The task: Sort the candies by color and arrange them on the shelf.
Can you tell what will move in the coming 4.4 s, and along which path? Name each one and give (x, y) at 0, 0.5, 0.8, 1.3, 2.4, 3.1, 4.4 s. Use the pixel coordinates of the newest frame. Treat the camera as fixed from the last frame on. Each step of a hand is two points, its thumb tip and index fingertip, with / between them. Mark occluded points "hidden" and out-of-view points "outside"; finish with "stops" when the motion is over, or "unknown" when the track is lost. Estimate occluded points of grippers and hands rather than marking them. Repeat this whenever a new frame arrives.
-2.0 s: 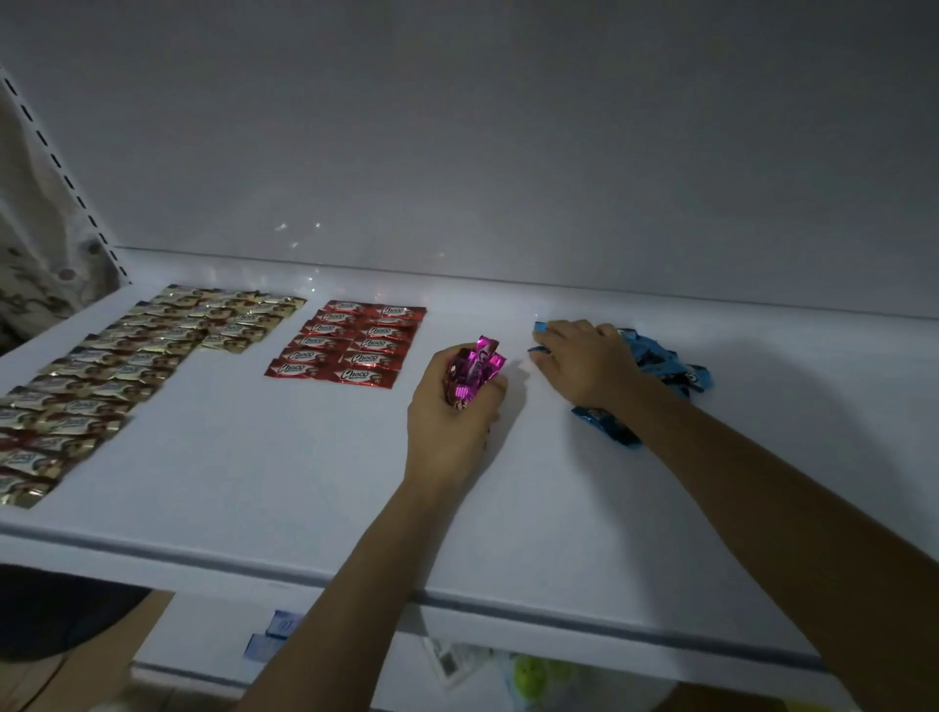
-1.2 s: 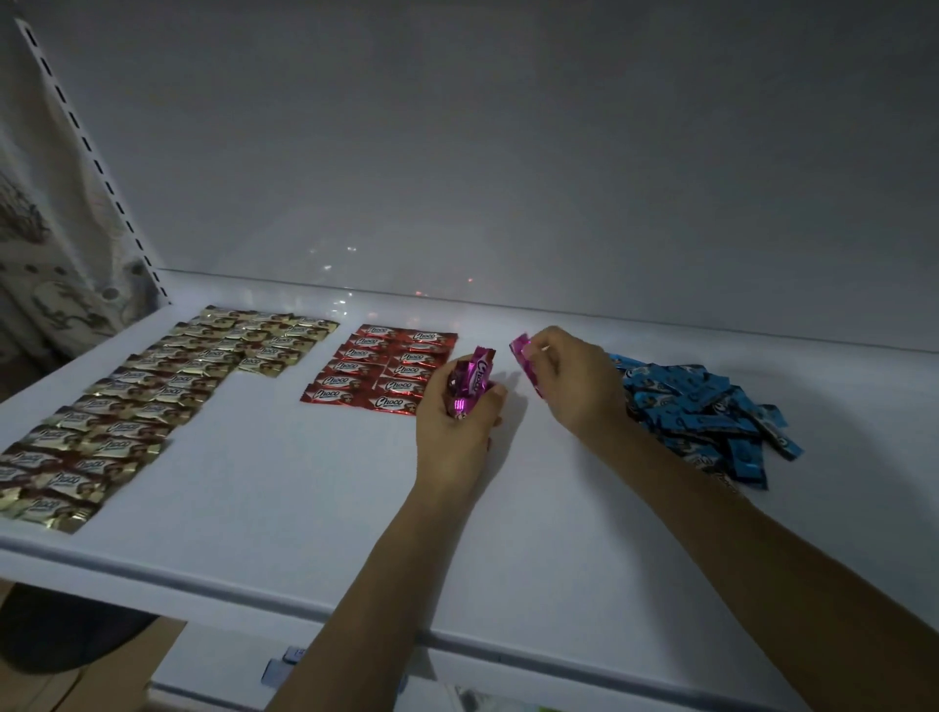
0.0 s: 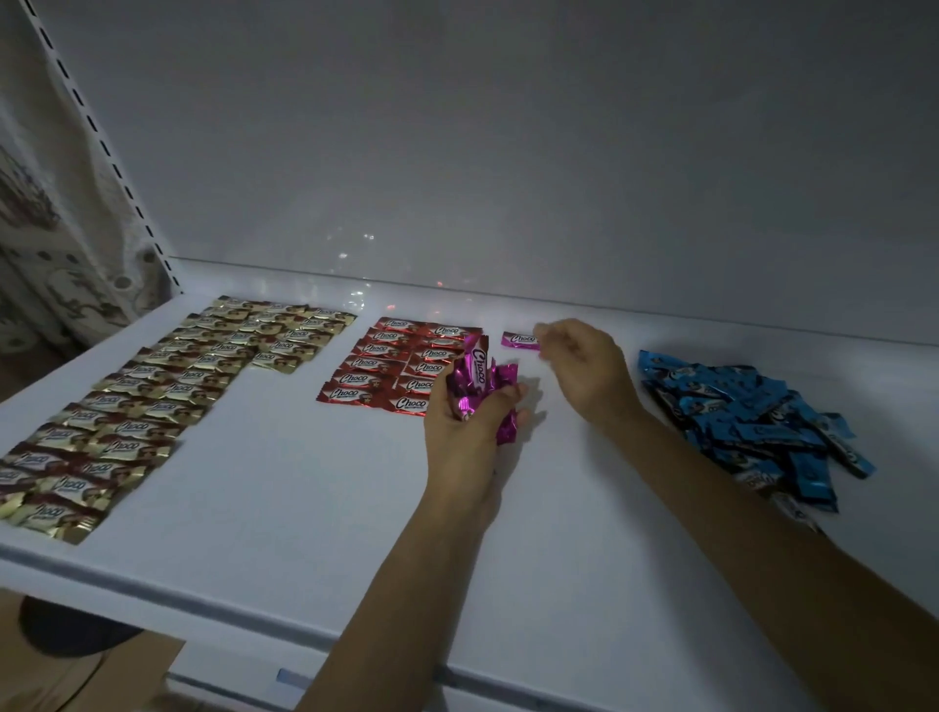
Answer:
bunch of pink candies: (481, 383) (475, 383) (477, 383) (492, 382) (481, 378) (456, 385) (464, 381)
pink Choco candy: hidden (568, 375) (556, 402) (567, 397) hidden (589, 350) (589, 350)
pink Choco candy: hidden hidden hidden hidden hidden (543, 415) (519, 361)
left hand: (515, 391)/(498, 355) (503, 388)/(502, 361) (502, 389)/(496, 362) (517, 384)/(514, 355) (514, 371)/(506, 359) (498, 381)/(489, 376) (498, 384)/(493, 368)
right hand: (543, 325)/(535, 334) (567, 348)/(564, 348) (574, 375)/(560, 368) (582, 396)/(564, 392) (531, 329)/(521, 356) (525, 420)/(533, 406) (523, 382)/(523, 350)

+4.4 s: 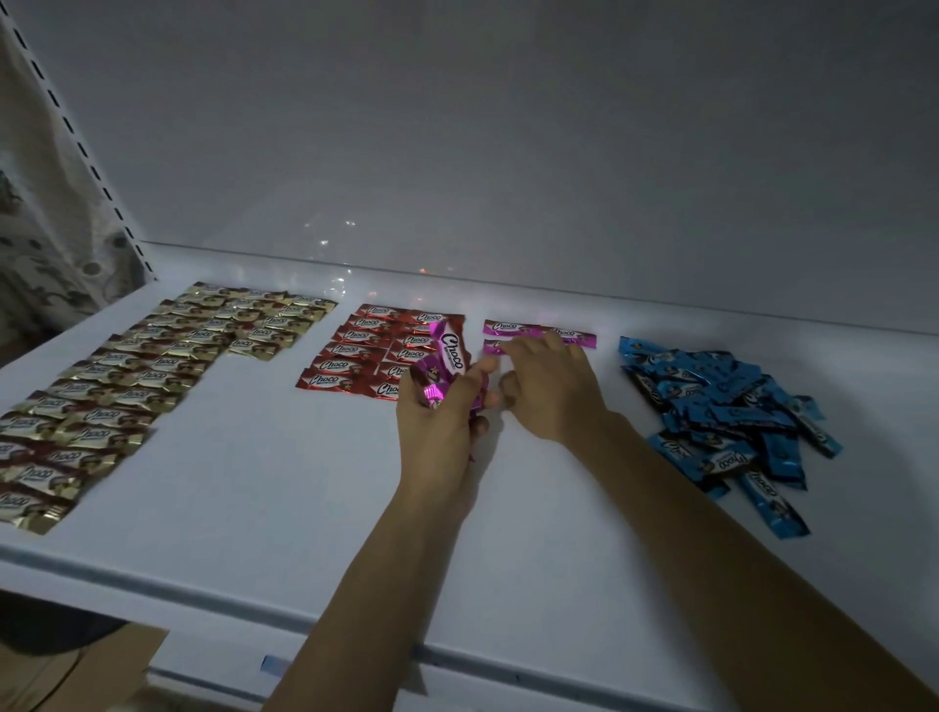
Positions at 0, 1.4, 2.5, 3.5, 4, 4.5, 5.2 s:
bunch of pink candies: (445, 366) (490, 392) (489, 385) (491, 386) (461, 372) (458, 374) (430, 373)
pink Choco candy: hidden (559, 391) (578, 351) (565, 347) hidden hidden hidden
pink Choco candy: hidden hidden hidden hidden hidden (514, 351) (488, 359)
left hand: (479, 368)/(473, 352) (516, 375)/(513, 366) (515, 377)/(515, 365) (517, 373)/(518, 366) (498, 369)/(495, 351) (487, 364)/(490, 348) (484, 365)/(467, 374)
right hand: (505, 368)/(505, 337) (568, 395)/(564, 385) (506, 399)/(496, 335) (537, 379)/(534, 362) (502, 365)/(505, 368) (529, 347)/(539, 345) (516, 378)/(509, 372)

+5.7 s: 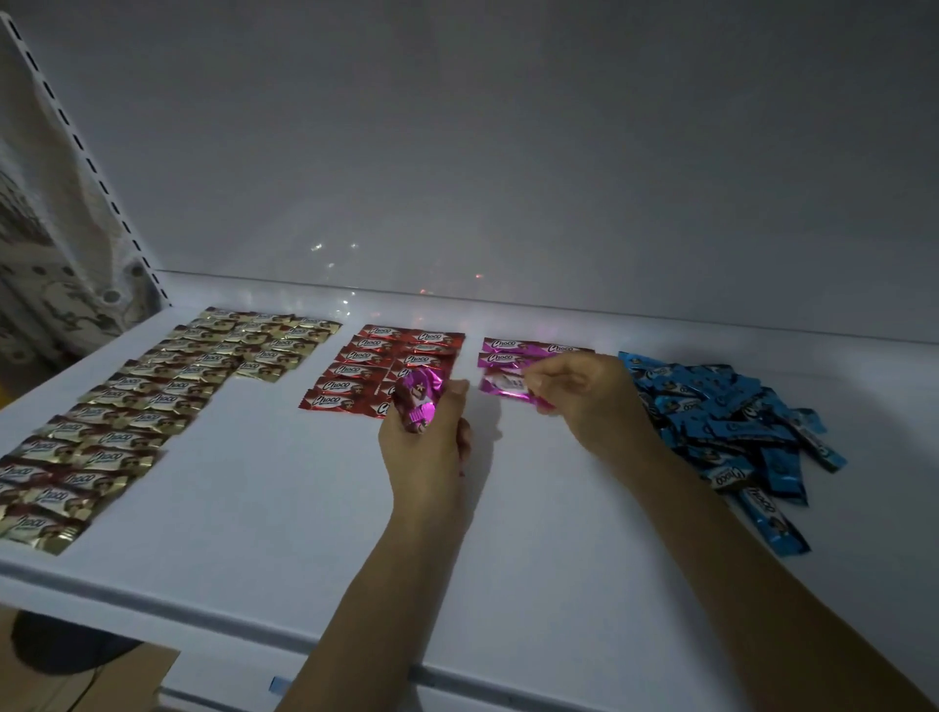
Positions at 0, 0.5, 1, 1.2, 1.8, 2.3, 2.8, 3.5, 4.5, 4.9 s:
bunch of pink candies: (418, 398) (436, 395) (430, 395) (437, 395) (429, 398) (416, 398) (473, 408) (468, 403) stops
pink Choco candy: (512, 386) (491, 393) (496, 375) hidden hidden hidden (502, 376) stops
pink Choco candy: hidden hidden hidden (466, 372) (494, 374) (474, 373) (563, 386) (553, 406) (556, 381) (559, 382)
left hand: (463, 386)/(451, 397) (476, 385)/(475, 388) (460, 385)/(437, 367) (463, 387)/(466, 367) (466, 378)/(471, 383) (464, 386)/(458, 386) (506, 400)/(508, 408) (499, 395)/(506, 402) stops
right hand: (530, 376)/(520, 373) (488, 408)/(482, 376) (485, 414)/(473, 372) (500, 384)/(485, 373) (516, 350)/(512, 362) (510, 374)/(505, 355) (559, 361)/(545, 375) (556, 408)/(549, 403) (562, 392)/(542, 377) (515, 412)/(506, 393)

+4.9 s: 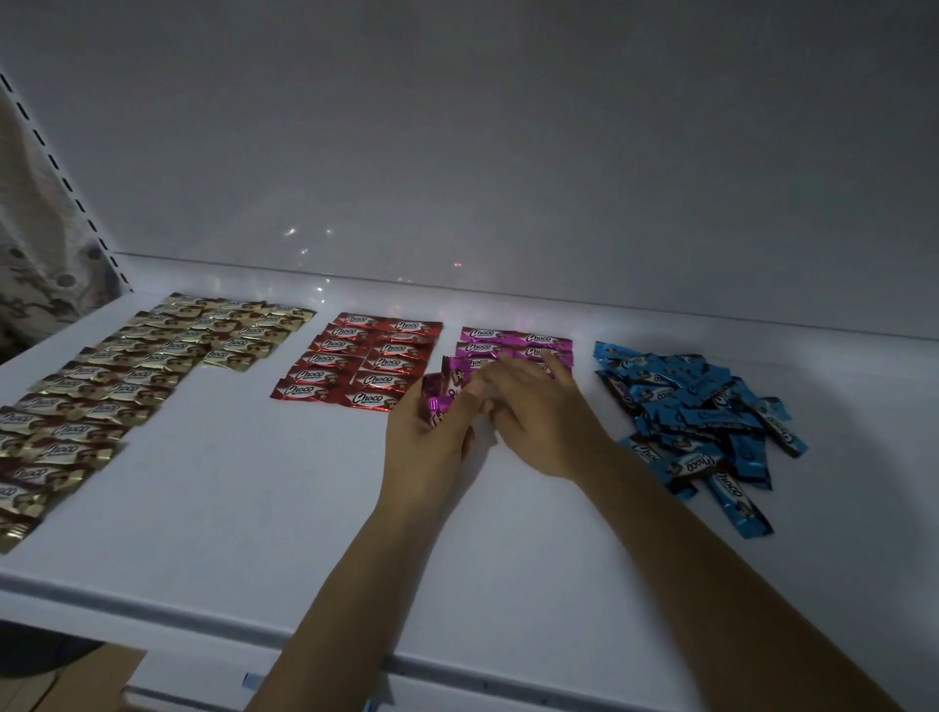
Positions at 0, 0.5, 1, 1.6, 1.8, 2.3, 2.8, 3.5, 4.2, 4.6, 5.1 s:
bunch of pink candies: (443, 392) (439, 400) (385, 399) (413, 423) (410, 422) (414, 412) (413, 396) hidden hidden hidden hidden
pink Choco candy: hidden (484, 368) (471, 412) (461, 388) (460, 381) (474, 382) stops
pink Choco candy: hidden hidden hidden hidden hidden (429, 407) (458, 376) (465, 376) (529, 414) (530, 390) hidden
pink Choco candy: hidden hidden hidden hidden hidden hidden hidden (413, 400) (448, 400) (468, 400) (485, 395)
left hand: (472, 379)/(482, 396) (472, 378)/(480, 379) (415, 363)/(425, 396) (403, 373)/(434, 369) (406, 377)/(436, 366) (405, 370)/(423, 342) (440, 371)/(446, 401) (456, 381)/(454, 404) (447, 369)/(472, 383) (488, 397)/(479, 373) (482, 393)/(493, 367)
right hand: (493, 401)/(484, 382) (498, 348)/(494, 369) (494, 403)/(507, 413) (469, 415)/(461, 403) (465, 407)/(457, 392) (459, 381)/(458, 390) (476, 379)/(474, 379) (489, 372)/(492, 356) (526, 421)/(508, 403) (543, 411)/(518, 385) (536, 363)/(520, 376)

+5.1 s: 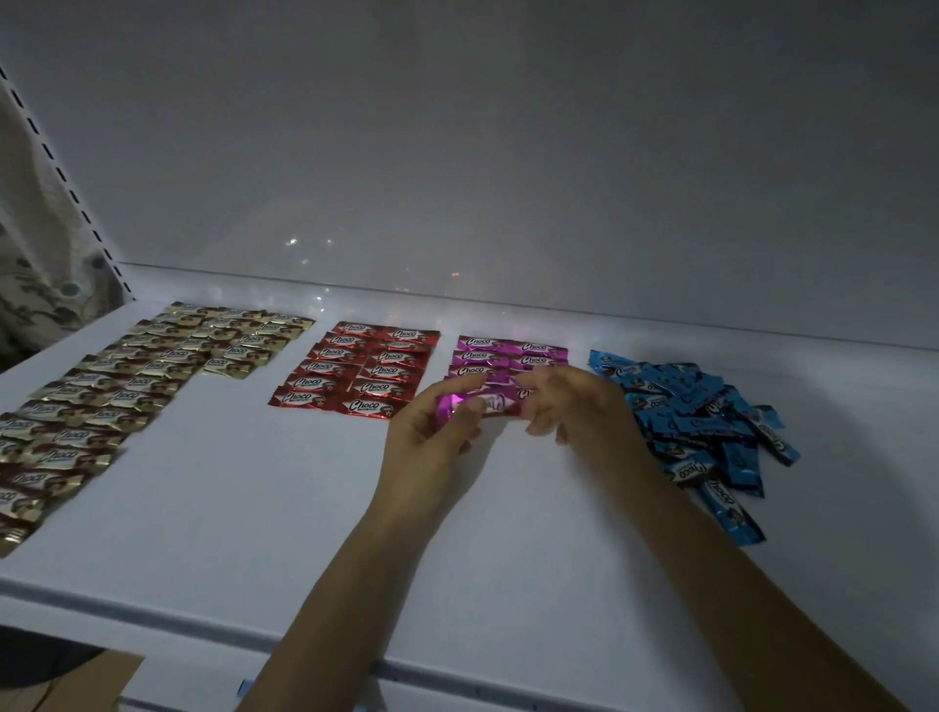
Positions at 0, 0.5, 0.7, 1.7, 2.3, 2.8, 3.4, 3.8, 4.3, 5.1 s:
pink Choco candy: (480, 402) (507, 395) (502, 400) (461, 405) stops
pile of blue candies: (693, 423) (693, 423) (693, 423) (693, 423) (700, 416) (703, 440) (757, 463) (792, 483) (780, 490) (869, 540)
bunch of blue candies: hidden hidden hidden hidden hidden hidden hidden hidden (707, 486) (680, 464)
left hand: (476, 400)/(486, 375) (510, 427)/(508, 439) (480, 423)/(491, 402) (427, 436)/(447, 432) (691, 521)/(643, 416) (772, 517)/(663, 380) (783, 530)/(670, 377) (794, 537)/(686, 408) (798, 536)/(698, 432) (700, 474)/(687, 451)
right hand: (530, 371)/(513, 384) (491, 404)/(506, 381) (485, 413)/(489, 372) (472, 457)/(460, 422) (682, 456)/(663, 429) (633, 363)/(626, 349) (670, 420)/(675, 445) (700, 432)/(699, 457) (686, 414)/(670, 388) (727, 420)/(689, 408)

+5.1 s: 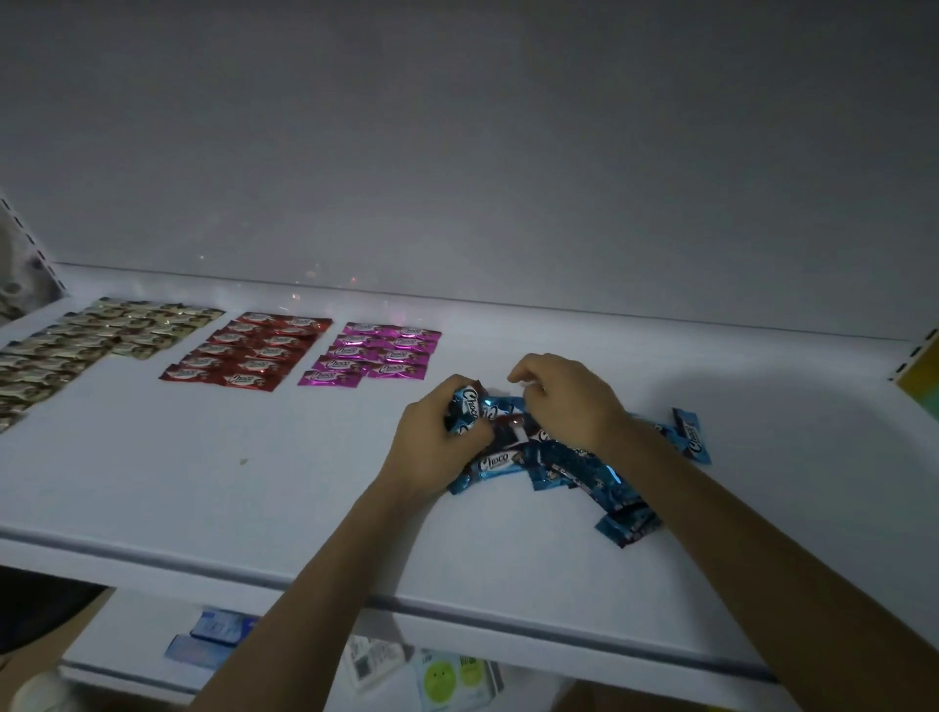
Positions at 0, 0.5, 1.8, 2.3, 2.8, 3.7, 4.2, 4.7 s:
bunch of blue candies: (474, 415) (432, 393) (418, 387) (415, 383) (415, 380) (424, 386) (433, 389) (416, 387)
blue Choco candy: hidden (481, 422) (497, 379) (497, 378) (478, 359) (499, 341) stops
blue Choco candy: hidden (460, 373) (438, 358) (436, 355) (434, 352) (478, 354) (558, 370) (542, 381)
left hand: (487, 422)/(483, 405) (442, 393)/(446, 377) (423, 367)/(424, 370) (418, 362)/(418, 367) (419, 360)/(420, 365) (439, 370)/(448, 361) (444, 373)/(454, 366) (427, 368)/(434, 373)
right hand: (530, 382)/(509, 374) (490, 430)/(474, 411) (525, 361)/(500, 363) (530, 368)/(491, 373) (484, 376)/(482, 351) (497, 343)/(488, 354) (564, 339)/(542, 335) (545, 375)/(540, 362)

